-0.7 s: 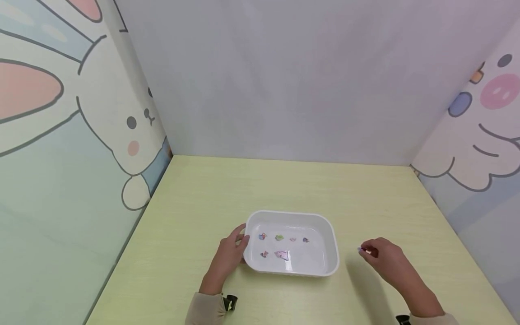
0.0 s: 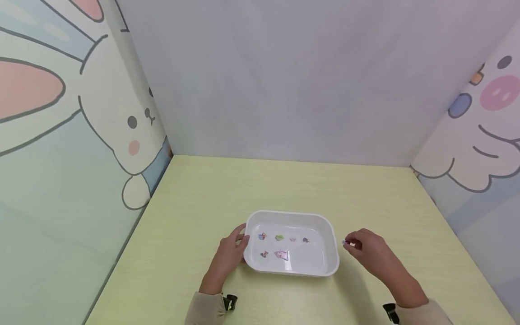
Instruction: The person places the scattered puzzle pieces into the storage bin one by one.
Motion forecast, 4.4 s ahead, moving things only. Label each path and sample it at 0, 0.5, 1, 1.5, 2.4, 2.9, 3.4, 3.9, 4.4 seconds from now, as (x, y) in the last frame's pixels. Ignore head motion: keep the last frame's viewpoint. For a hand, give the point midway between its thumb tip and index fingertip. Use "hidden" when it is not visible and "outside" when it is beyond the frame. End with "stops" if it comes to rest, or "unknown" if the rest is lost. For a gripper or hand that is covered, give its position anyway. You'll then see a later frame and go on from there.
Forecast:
small purple puzzle piece: (344, 243) (329, 240) (312, 242) (301, 246) (294, 254) hidden hidden hidden hidden
right hand: (348, 250) (331, 248) (315, 249) (304, 253) (297, 260) stops

